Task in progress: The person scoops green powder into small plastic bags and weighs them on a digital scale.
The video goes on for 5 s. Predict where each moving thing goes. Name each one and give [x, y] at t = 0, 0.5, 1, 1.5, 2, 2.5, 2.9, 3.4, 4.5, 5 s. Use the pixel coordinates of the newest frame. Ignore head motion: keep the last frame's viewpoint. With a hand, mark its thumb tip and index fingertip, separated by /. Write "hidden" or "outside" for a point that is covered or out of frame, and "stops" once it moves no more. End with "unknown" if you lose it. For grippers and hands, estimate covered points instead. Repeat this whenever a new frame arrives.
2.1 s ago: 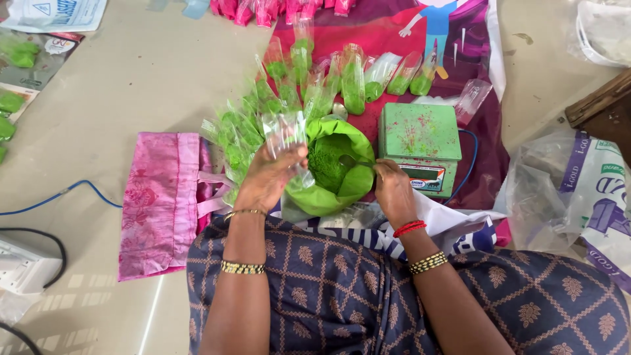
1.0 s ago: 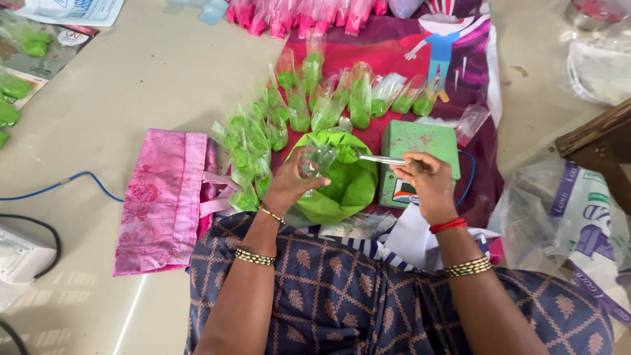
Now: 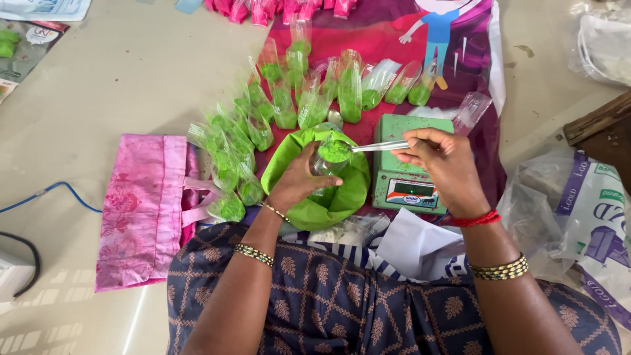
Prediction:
metal spoon: [371, 147] [364, 124] [350, 142] [341, 153] [343, 187] [341, 194] [345, 191] [366, 151] [348, 134] [362, 163]
small clear plastic bag: [326, 168] [306, 161] [286, 162] [291, 163] [294, 163] [295, 164] [297, 166] [305, 169] [307, 166] [305, 161]
left hand: [341, 184]/[323, 140] [322, 170]/[307, 140] [303, 166]/[284, 140] [308, 168]/[277, 141] [311, 170]/[291, 142] [312, 170]/[283, 142] [315, 173]/[291, 141] [321, 184]/[301, 144] [322, 177]/[304, 140] [321, 172]/[296, 138]
right hand: [413, 139]/[403, 137] [413, 140]/[403, 129] [338, 160]/[329, 153] [368, 160]/[360, 153] [370, 187]/[361, 184] [371, 194]/[362, 191] [369, 190]/[363, 187] [406, 156]/[400, 154] [406, 145]/[393, 132] [385, 167]/[378, 158]

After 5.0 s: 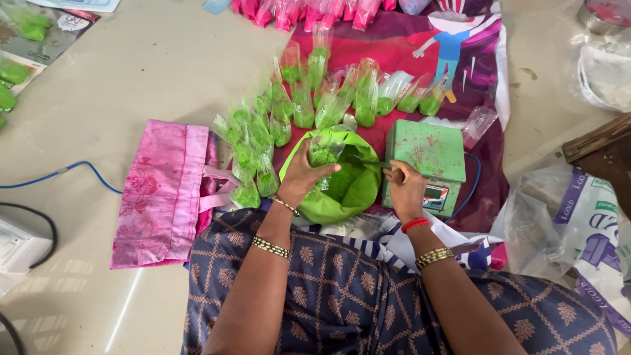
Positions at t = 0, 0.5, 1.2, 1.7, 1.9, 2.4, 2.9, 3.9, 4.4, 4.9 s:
metal spoon: [377, 164] [356, 191] [373, 169] [389, 144] [381, 149] [374, 127] [360, 183] [351, 181] stops
small clear plastic bag: [323, 158] [317, 157] [319, 157] [334, 160] [338, 164] [333, 160] [327, 155] [354, 155] [366, 178] [366, 219]
left hand: [340, 168]/[316, 136] [335, 163]/[302, 135] [337, 168]/[315, 137] [348, 176]/[331, 142] [352, 177]/[332, 140] [350, 168]/[325, 136] [343, 163]/[327, 130] [341, 171]/[310, 129] [347, 168]/[343, 153] [363, 194]/[360, 189]
right hand: [397, 169]/[390, 160] [381, 191]/[373, 188] [405, 172]/[399, 171] [432, 145]/[422, 144] [424, 147]/[416, 145] [419, 145]/[409, 129] [385, 167]/[381, 157] [360, 140]/[353, 138] [376, 153]/[373, 155] [389, 202]/[386, 201]

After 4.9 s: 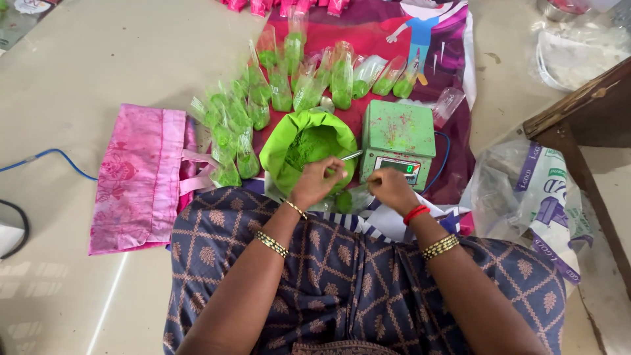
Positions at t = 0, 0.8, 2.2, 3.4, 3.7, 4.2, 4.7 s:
small clear plastic bag: [350, 197] [370, 192] [357, 191] [368, 169] [367, 170] [364, 161] [362, 160]
left hand: [347, 174]/[344, 170] [371, 200]/[368, 189] [343, 177]/[349, 175] [351, 177]/[357, 179] [351, 174]/[354, 180] [340, 164]/[341, 166] [340, 163]/[342, 164]
right hand: [371, 181]/[369, 181] [372, 184]/[371, 187] [374, 186]/[373, 188] [387, 157]/[383, 155] [388, 156]/[384, 155] [380, 172]/[377, 160] [389, 154]/[381, 156]

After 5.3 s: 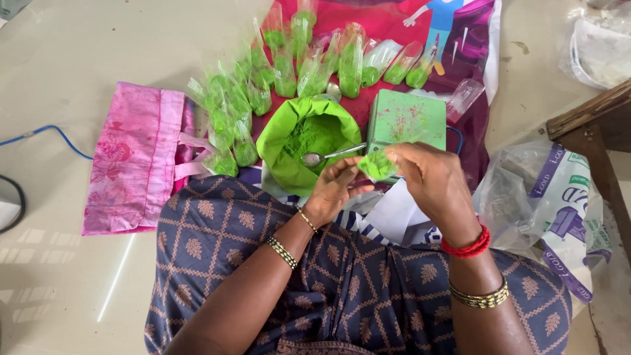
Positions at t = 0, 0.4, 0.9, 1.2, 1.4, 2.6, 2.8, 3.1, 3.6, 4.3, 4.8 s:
small clear plastic bag: [379, 165] [377, 166] [383, 160] [413, 120] [411, 114] [409, 113] [409, 113] [409, 109] [415, 106] [411, 113] [411, 114]
left hand: [358, 167]/[366, 161] [359, 172]/[361, 168] [357, 171]/[361, 167] [354, 173]/[356, 166] [354, 174]/[358, 168] [354, 178]/[359, 172] [355, 179]/[359, 173] [355, 179]/[359, 173] [355, 181]/[360, 176] [389, 127]/[388, 103] [393, 127]/[391, 116]
right hand: [395, 155]/[391, 147] [393, 159]/[390, 147] [406, 147]/[402, 143] [427, 104]/[422, 101] [421, 104]/[417, 102] [417, 122]/[417, 117] [421, 115]/[423, 104] [424, 110]/[427, 91] [438, 101]/[435, 83] [431, 110]/[423, 98] [427, 114]/[421, 102]

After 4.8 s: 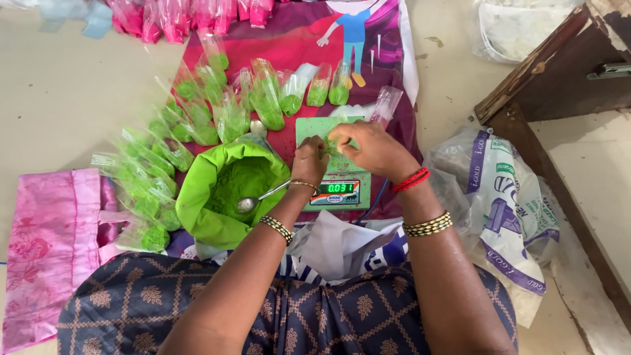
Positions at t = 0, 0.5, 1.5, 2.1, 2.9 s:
left hand: [328, 155]/[322, 146] [326, 153]/[323, 150] [339, 153]/[327, 142] [324, 145]/[325, 128] [215, 176]/[209, 162]
right hand: [343, 146]/[333, 136] [364, 129]/[351, 106] [348, 120]/[354, 120] [356, 120]/[359, 122] [364, 123]/[359, 112]

